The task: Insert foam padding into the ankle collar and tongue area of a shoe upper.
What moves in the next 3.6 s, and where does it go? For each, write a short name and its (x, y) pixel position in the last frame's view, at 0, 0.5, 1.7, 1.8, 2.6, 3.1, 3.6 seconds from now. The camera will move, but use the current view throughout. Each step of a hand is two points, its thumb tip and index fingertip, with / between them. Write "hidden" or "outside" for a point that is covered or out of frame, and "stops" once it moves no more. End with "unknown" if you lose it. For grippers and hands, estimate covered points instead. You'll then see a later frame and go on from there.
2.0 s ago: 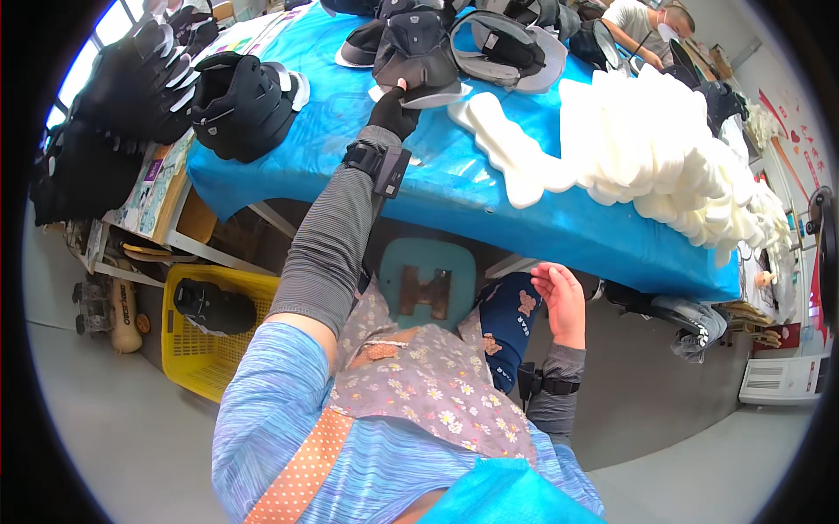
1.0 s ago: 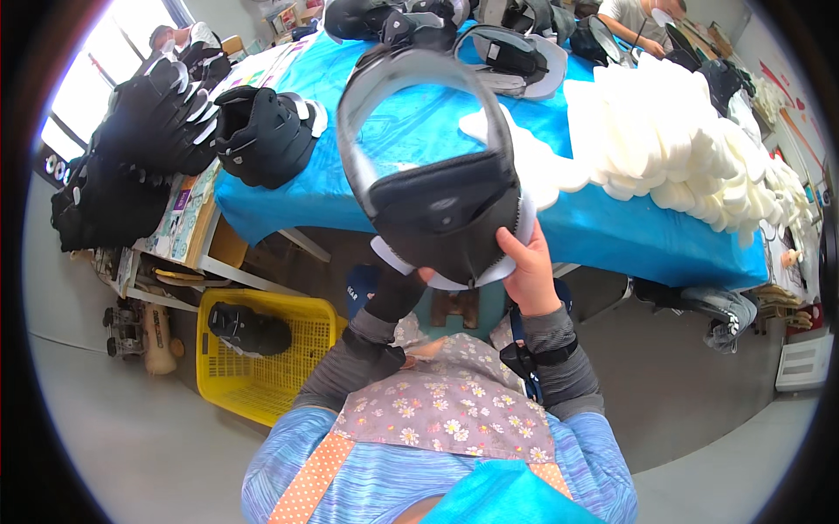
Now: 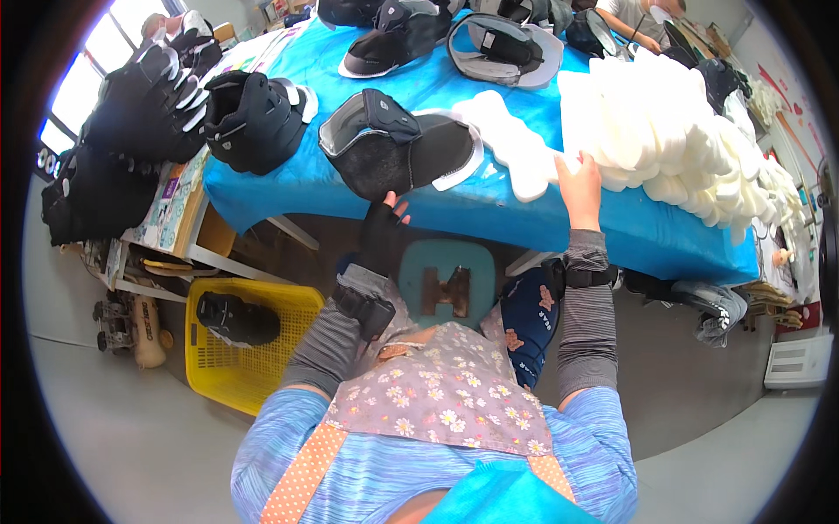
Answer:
black shoe upper: (397, 147) (397, 144) (397, 144) (397, 144) (397, 144) (397, 144) (399, 166)
white foam padding strip: (514, 140) (516, 136) (449, 219) (451, 206) (439, 200) (438, 203) (346, 129)
left hand: (388, 194)/(389, 186) (492, 211)/(497, 190) (346, 171)/(315, 143) (346, 190)/(322, 154) (444, 268)/(425, 243) (396, 248)/(396, 214) (340, 150)/(345, 145)
right hand: (558, 150)/(581, 146) (553, 142)/(560, 144) (544, 244)/(543, 218) (549, 225)/(551, 203) (457, 267)/(469, 208) (465, 239)/(485, 198) (462, 115)/(444, 95)

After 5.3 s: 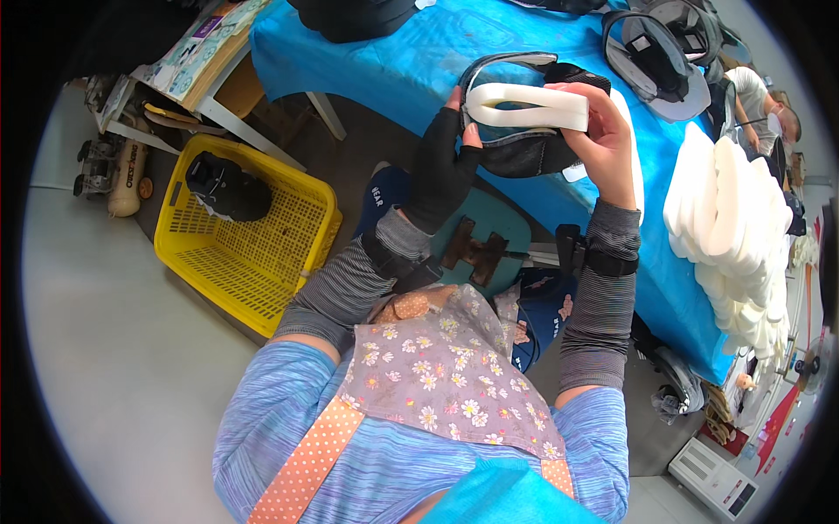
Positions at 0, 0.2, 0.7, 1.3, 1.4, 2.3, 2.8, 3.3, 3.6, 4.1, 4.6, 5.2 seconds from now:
black shoe upper: (531, 131) (532, 131) (532, 133) (528, 135) (527, 134) (527, 131) (523, 131) (523, 130) (521, 129) (520, 126) (524, 128) (605, 123)
white foam padding strip: (522, 106) (525, 105) (522, 106) (514, 101) (513, 97) (505, 88) (499, 86) (506, 79) (505, 79) (501, 82) (507, 78) (551, 62)
left hand: (477, 129)/(461, 92) (477, 129)/(462, 93) (476, 129)/(461, 93) (453, 109)/(459, 90) (465, 101)/(461, 80) (484, 72)/(480, 37) (483, 66)/(475, 54) (515, 69)/(524, 39) (512, 64)/(513, 44) (524, 67)/(531, 50) (523, 50)/(519, 22) (544, 134)/(528, 44)
right hand: (563, 120)/(558, 86) (565, 118)/(562, 85) (561, 122)/(558, 88) (549, 111)/(537, 78) (551, 107)/(539, 74) (524, 83)/(535, 64) (519, 83)/(532, 78) (527, 73)/(527, 76) (529, 71)/(529, 75) (521, 65)/(524, 70) (518, 63)/(533, 70) (516, 103)/(530, 89)

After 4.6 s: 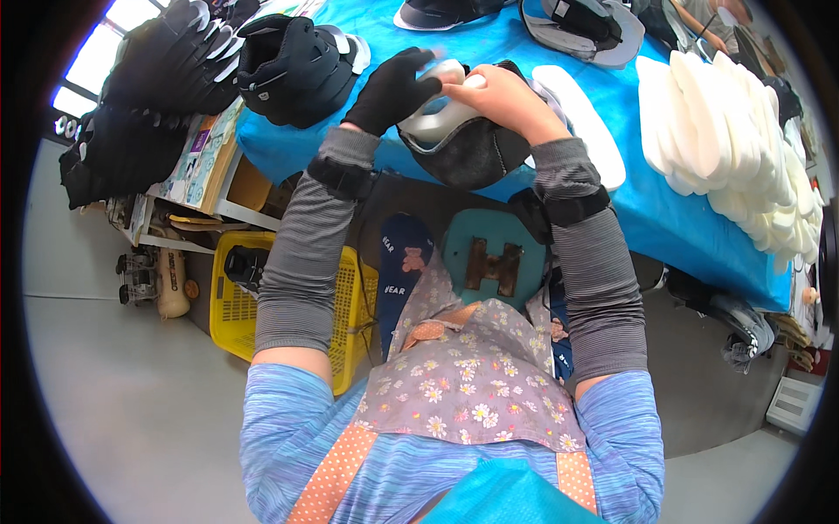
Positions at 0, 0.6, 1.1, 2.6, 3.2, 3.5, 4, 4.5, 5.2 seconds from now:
black shoe upper: (472, 140) (507, 103) (507, 103) (457, 142) (467, 142) (468, 141) (470, 142) (472, 140) (476, 146)
white foam padding strip: (439, 105) (436, 81) (436, 81) (422, 106) (433, 109) (432, 111) (441, 107) (445, 103) (435, 112)
left hand: (441, 74)/(430, 52) (464, 140)/(425, 72) (469, 166)/(429, 79) (415, 153)/(385, 109) (409, 149)/(427, 117) (410, 155)/(424, 128) (424, 128)/(424, 118) (418, 109)/(417, 104) (406, 156)/(420, 134)
right hand: (442, 88)/(464, 86) (436, 126)/(435, 110) (439, 129)/(444, 116) (461, 121)/(447, 103) (466, 85)/(451, 73) (468, 101)/(455, 89) (472, 93)/(466, 78) (479, 91)/(483, 82) (468, 108)/(465, 94)

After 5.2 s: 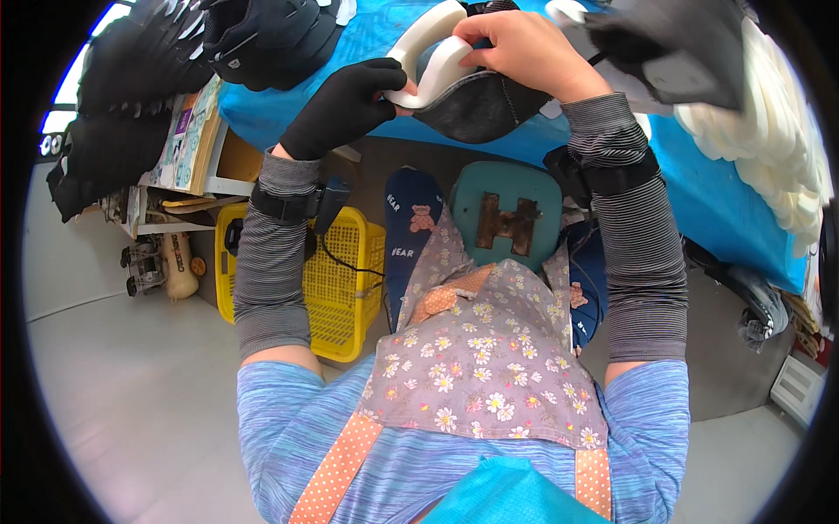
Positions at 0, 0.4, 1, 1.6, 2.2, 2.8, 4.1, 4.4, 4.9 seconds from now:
black shoe upper: (482, 94) (478, 90) (475, 78) (485, 84) (486, 87) (504, 89) (456, 52) (441, 45) (411, 20)
white foam padding strip: (430, 58) (425, 51) (411, 41) (429, 53) (427, 58) (438, 53) hidden hidden hidden
left hand: (400, 110)/(415, 84) (416, 110)/(408, 80) (401, 86)/(392, 78) (430, 103)/(419, 81) (432, 107)/(420, 86) (474, 93)/(456, 42) (422, 51)/(408, 34) (413, 45)/(399, 23) (413, 11)/outside
right hand: (471, 51)/(466, 36) (465, 52)/(456, 30) (449, 49)/(445, 36) (468, 48)/(458, 34) (472, 60)/(470, 44) (471, 60)/(469, 48) (614, 315)/(615, 312) (582, 345)/(579, 347) (589, 345)/(589, 348)

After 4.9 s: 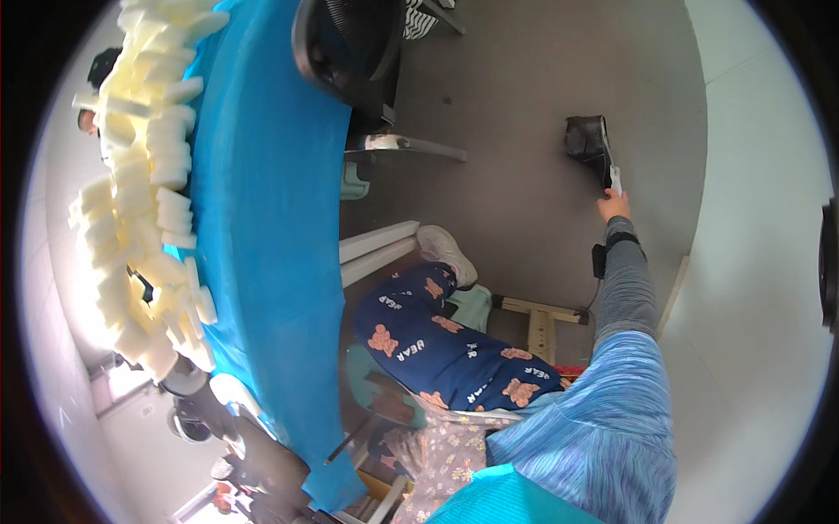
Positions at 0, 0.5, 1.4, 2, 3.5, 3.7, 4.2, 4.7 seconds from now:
black shoe upper with grey lining: (593, 148) (588, 149) (581, 168) (325, 372) (193, 403) stops
left hand: (256, 458)/(247, 458) (253, 459)/(244, 458) (256, 465)/(244, 464) (276, 465)/(262, 468) (280, 475)/(269, 474) (270, 481)/(258, 478) (283, 490)/(266, 478) (306, 486)/(291, 483)
right hand: (600, 196)/(608, 188) (592, 194)/(601, 185) (579, 172)/(582, 173) (413, 292)/(425, 283) (291, 468)/(277, 464) (293, 465)/(269, 458) (302, 451)/(279, 442) (304, 452)/(279, 444)

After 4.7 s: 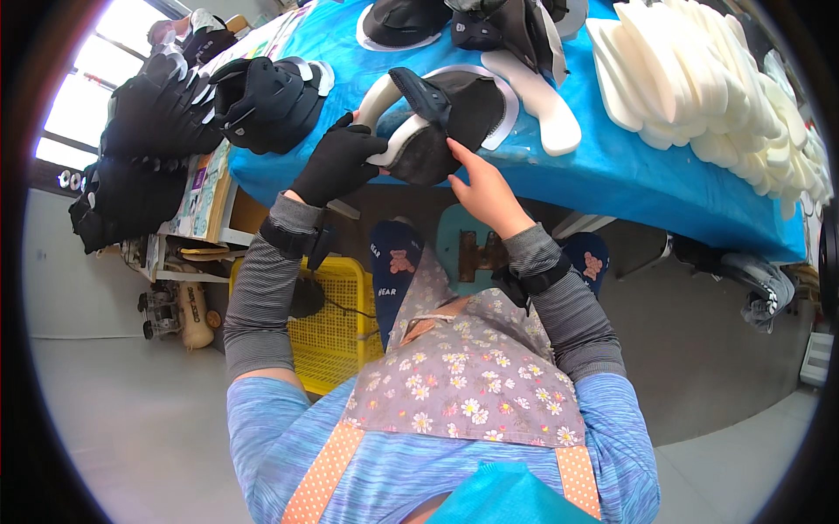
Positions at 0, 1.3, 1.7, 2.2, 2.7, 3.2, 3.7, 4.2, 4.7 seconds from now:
black shoe upper: (446, 121) (431, 111) (403, 133) (408, 137) (410, 139) (403, 120) (411, 137) (414, 144) (443, 164)
white foam padding strip: (391, 121) (374, 153) (400, 134) (370, 163) (375, 165) (424, 157) (391, 188) (429, 181) (491, 190)
left hand: (379, 170)/(382, 148) (427, 148)/(427, 137) (445, 137)/(434, 101) (415, 172)/(407, 134) (386, 224)/(378, 194) (406, 192)/(394, 164) (404, 238)/(404, 227) (297, 227)/(293, 204) (374, 230)/(379, 213)
right hand: (452, 174)/(453, 137) (394, 147)/(423, 150) (360, 272)/(377, 269) (399, 164)/(405, 110) (401, 143)/(409, 108) (451, 95)/(456, 76) (455, 145)/(453, 120) (467, 157)/(458, 124) (505, 175)/(504, 146)

